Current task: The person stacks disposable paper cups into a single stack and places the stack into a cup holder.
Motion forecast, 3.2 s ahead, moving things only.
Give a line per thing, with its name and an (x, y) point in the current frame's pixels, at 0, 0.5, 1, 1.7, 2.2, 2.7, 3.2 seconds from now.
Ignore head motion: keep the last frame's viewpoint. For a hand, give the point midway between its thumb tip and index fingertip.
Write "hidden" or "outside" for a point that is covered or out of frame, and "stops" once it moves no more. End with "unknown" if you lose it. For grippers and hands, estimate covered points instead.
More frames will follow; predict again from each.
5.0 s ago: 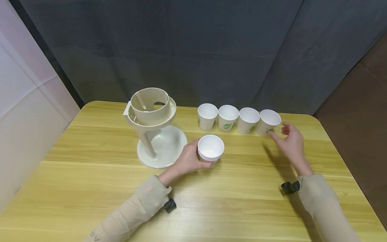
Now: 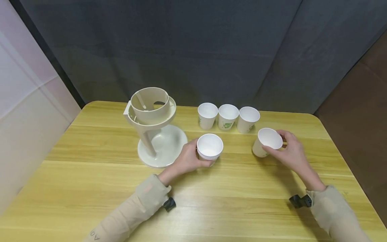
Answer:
white paper cup with green print: (267, 142) (262, 143) (256, 144) (250, 144) (247, 144) (242, 143) (240, 143)
right hand: (261, 140) (256, 141) (250, 142) (244, 142) (242, 141) (236, 141) (233, 140)

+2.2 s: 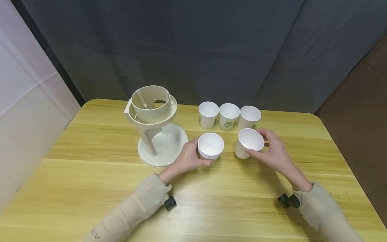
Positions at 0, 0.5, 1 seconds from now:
right hand: (243, 141) (237, 140) (234, 140)

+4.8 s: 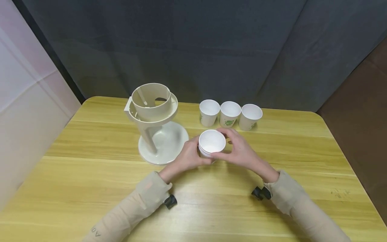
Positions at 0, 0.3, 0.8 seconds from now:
right hand: (205, 143) (215, 136) (233, 128)

